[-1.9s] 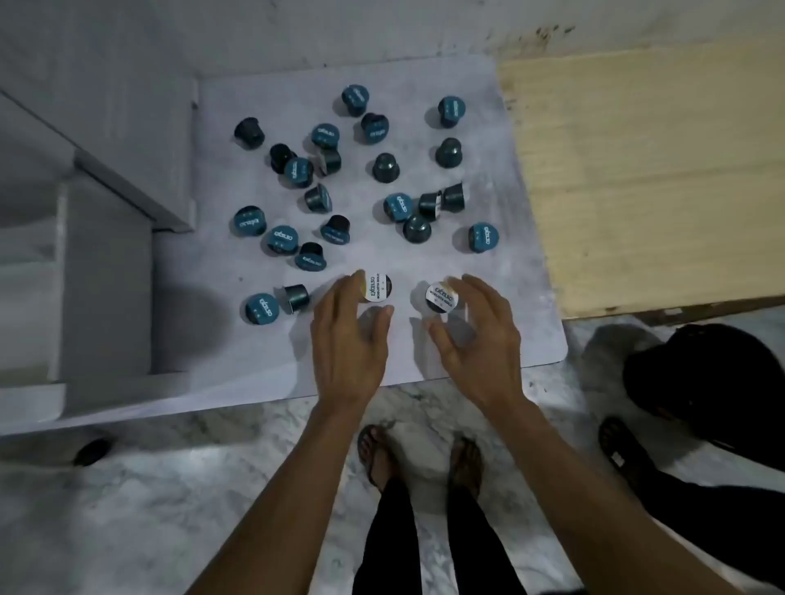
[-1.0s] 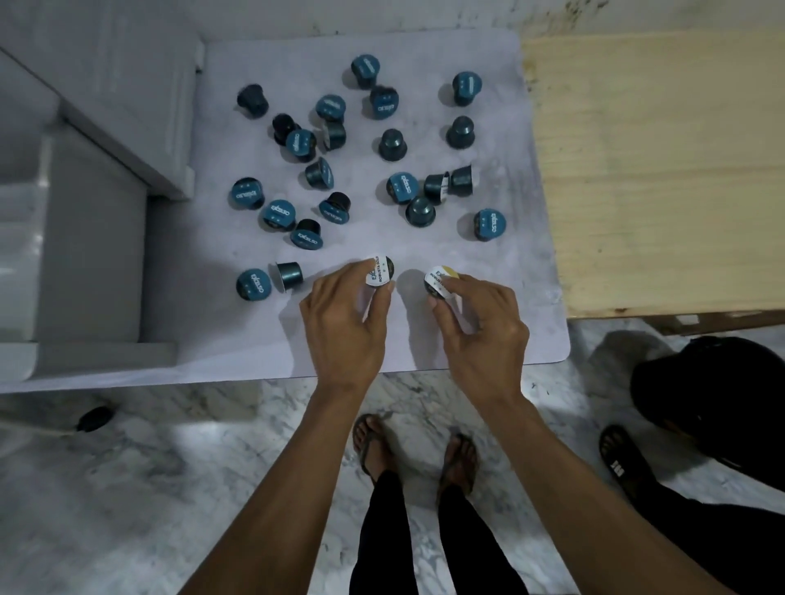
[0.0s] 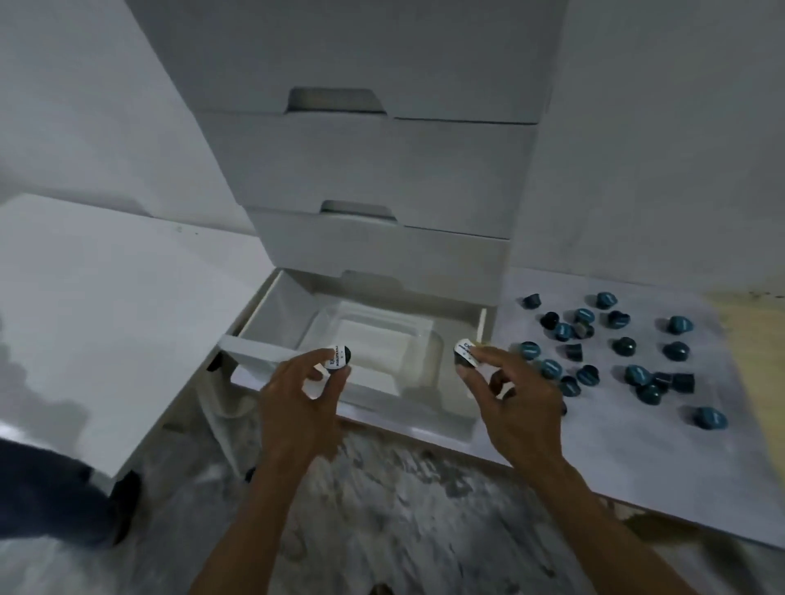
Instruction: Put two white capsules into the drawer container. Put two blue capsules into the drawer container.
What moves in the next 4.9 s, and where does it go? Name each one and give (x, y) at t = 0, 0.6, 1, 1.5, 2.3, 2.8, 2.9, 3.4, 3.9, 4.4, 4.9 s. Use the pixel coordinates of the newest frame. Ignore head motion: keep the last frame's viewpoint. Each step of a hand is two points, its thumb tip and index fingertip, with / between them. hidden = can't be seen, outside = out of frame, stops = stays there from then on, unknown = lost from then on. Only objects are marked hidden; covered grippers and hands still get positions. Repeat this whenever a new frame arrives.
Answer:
white-lidded coffee capsule: (337, 357) (315, 317) (316, 343) (319, 354) (311, 360) stops
white-lidded coffee capsule: (466, 353) (379, 323) (343, 350) (334, 360) (328, 369) stops
left hand: (345, 368)/(332, 353) (313, 325)/(313, 314) (311, 348)/(318, 340) (314, 358)/(314, 349) (313, 357)/(315, 348) (314, 360)/(314, 357) (313, 359)/(316, 357) (312, 356)/(320, 351) (329, 310)/(334, 300) (505, 344)/(504, 334) (554, 397)/(546, 373)
right hand: (467, 371)/(475, 352) (375, 330)/(380, 321) (341, 351)/(342, 345) (336, 362)/(337, 355) (332, 367)/(329, 364) (331, 368)/(330, 365) (332, 368)/(330, 365) (327, 363)/(328, 360) (332, 320)/(350, 304) (526, 379)/(540, 365) (599, 426)/(604, 404)

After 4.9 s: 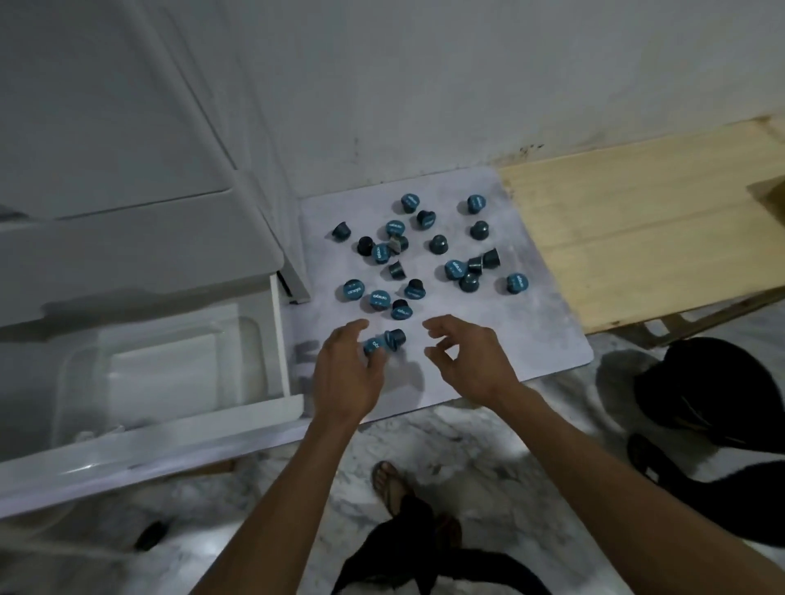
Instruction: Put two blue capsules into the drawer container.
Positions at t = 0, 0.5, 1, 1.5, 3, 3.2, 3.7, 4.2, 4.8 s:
blue-lidded coffee capsule: (373, 347) (376, 348) (380, 346) (383, 349) (95, 389) (123, 388) (140, 400) (132, 413) (138, 428)
blue-lidded coffee capsule: (394, 339) (395, 341) (415, 332) (422, 331) (154, 380) (164, 383) (166, 398) (173, 404) (165, 427)
left hand: (379, 344)/(365, 319) (382, 361)/(366, 338) (389, 352)/(375, 342) (392, 358)/(378, 349) (93, 399)/(90, 386) (120, 398)/(117, 387) (124, 420)/(123, 403) (125, 407)/(124, 401) (134, 420)/(134, 409)
right hand: (429, 351)/(427, 326) (405, 351)/(392, 336) (421, 342)/(422, 327) (425, 346)/(430, 329) (151, 391)/(157, 378) (160, 389)/(164, 380) (167, 407)/(166, 398) (173, 409)/(168, 401) (164, 423)/(159, 420)

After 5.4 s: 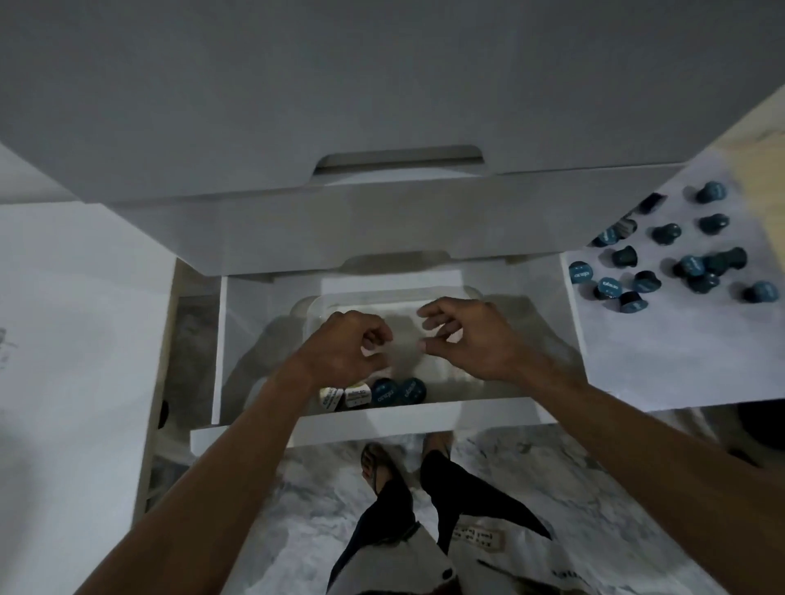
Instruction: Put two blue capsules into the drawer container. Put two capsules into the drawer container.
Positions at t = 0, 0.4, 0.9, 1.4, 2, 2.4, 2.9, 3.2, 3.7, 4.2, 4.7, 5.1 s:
white-lidded coffee capsule: (703, 282) (703, 282) (703, 282) (703, 282) (703, 282) (711, 287) (715, 296) (732, 285) (724, 290) (736, 291) (772, 333) (514, 393)
blue-lidded coffee capsule: (762, 292) (762, 292) (762, 292) (762, 292) (768, 292) (754, 294) (755, 293) (756, 293) (754, 293) (760, 294) outside (643, 333)
left hand: (392, 361)/(389, 342) (458, 331)/(450, 299) outside outside/(784, 310) (737, 288)/(723, 274) (733, 288)/(720, 278) (726, 297)/(717, 287) (751, 289)/(741, 277) (739, 299)/(723, 287) (748, 299)/(731, 288) (771, 342)/(775, 328) (518, 399)/(508, 389)
right hand: (418, 346)/(419, 317) (479, 325)/(492, 287) outside outside outside/(783, 284) (764, 300)/(760, 284) (763, 301)/(763, 285) (761, 303)/(763, 285) (763, 302)/(766, 290) (765, 307)/(772, 295) outside (639, 353)/(644, 325)

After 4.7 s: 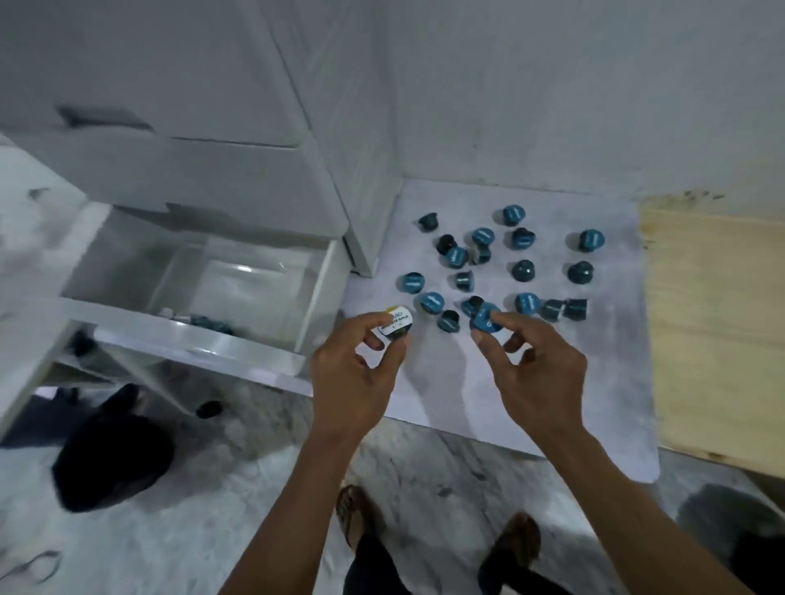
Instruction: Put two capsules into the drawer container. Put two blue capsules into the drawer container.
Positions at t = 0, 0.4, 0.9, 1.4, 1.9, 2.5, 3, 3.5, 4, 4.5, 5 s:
white-lidded coffee capsule: (395, 323) (147, 290) (190, 287) (233, 295) (243, 299) (241, 319) (235, 333) stops
blue-lidded coffee capsule: (487, 318) (258, 276) (243, 299) (257, 308) (262, 311) (259, 323) (251, 336) stops
left hand: (405, 335)/(395, 317) (151, 301)/(136, 287) (189, 293)/(184, 282) (232, 303)/(229, 291) (232, 310)/(229, 298) (243, 311)/(248, 307) (237, 324)/(246, 321) (235, 315)/(250, 304) (199, 276)/(204, 260) (278, 315)/(283, 298) (426, 326)/(426, 307)
right hand: (480, 334)/(495, 318) (248, 295)/(260, 274) (235, 305)/(241, 292) (250, 311)/(255, 303) (249, 316)/(257, 306) (253, 313)/(258, 315) (247, 322)/(248, 328) (248, 310)/(251, 297) (218, 270)/(240, 251) (311, 341)/(344, 321) (513, 344)/(530, 326)

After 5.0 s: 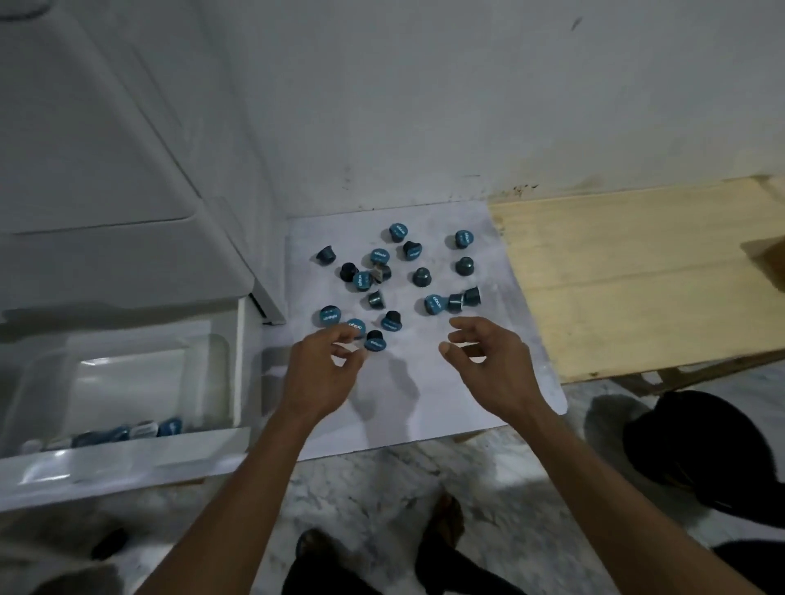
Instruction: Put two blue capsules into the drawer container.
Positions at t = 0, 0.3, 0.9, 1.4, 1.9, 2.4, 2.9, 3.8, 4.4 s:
blue-lidded coffee capsule: (355, 328) (355, 328) (355, 328) (363, 321) (359, 323) (326, 341) outside outside (19, 407)
blue-lidded coffee capsule: (391, 320) (391, 320) (395, 326) (402, 326) (406, 324) (399, 320) (155, 373) (77, 394) (85, 403)
left hand: (364, 352)/(358, 335) (354, 340)/(345, 316) (361, 348)/(358, 324) (364, 333)/(359, 314) (363, 332)/(354, 319) (332, 354)/(319, 333) outside (15, 414)/(30, 395) (27, 423)/(33, 408)
right hand: (444, 343)/(451, 323) (415, 332)/(410, 314) (411, 335)/(392, 327) (404, 336)/(409, 323) (406, 337)/(413, 323) (396, 333)/(404, 318) (145, 398)/(152, 370) (68, 407)/(68, 391) (87, 413)/(76, 403)

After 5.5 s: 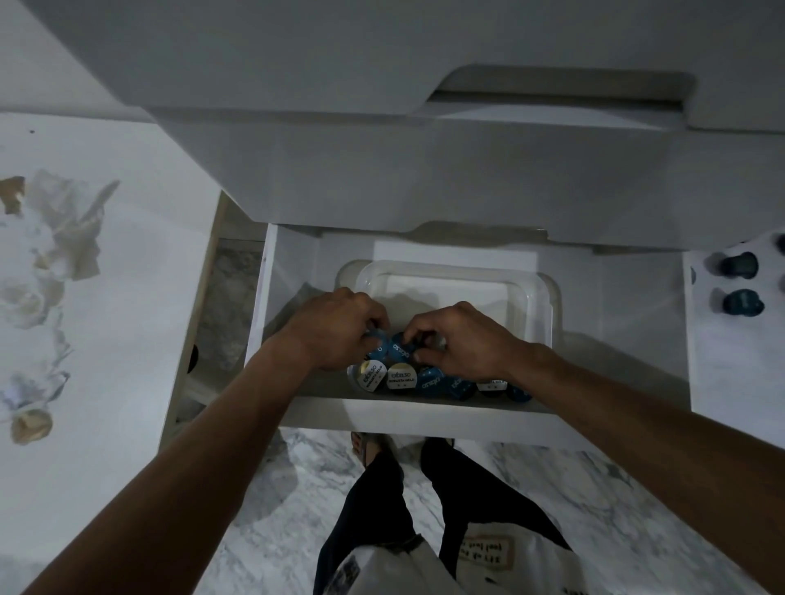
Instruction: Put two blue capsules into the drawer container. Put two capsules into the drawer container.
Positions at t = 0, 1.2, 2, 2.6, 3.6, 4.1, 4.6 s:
blue-lidded coffee capsule: (375, 345) (446, 413) hidden hidden hidden hidden hidden
left hand: (380, 339)/(387, 324) outside outside outside outside outside outside
right hand: (416, 357)/(402, 342) outside outside outside outside outside outside

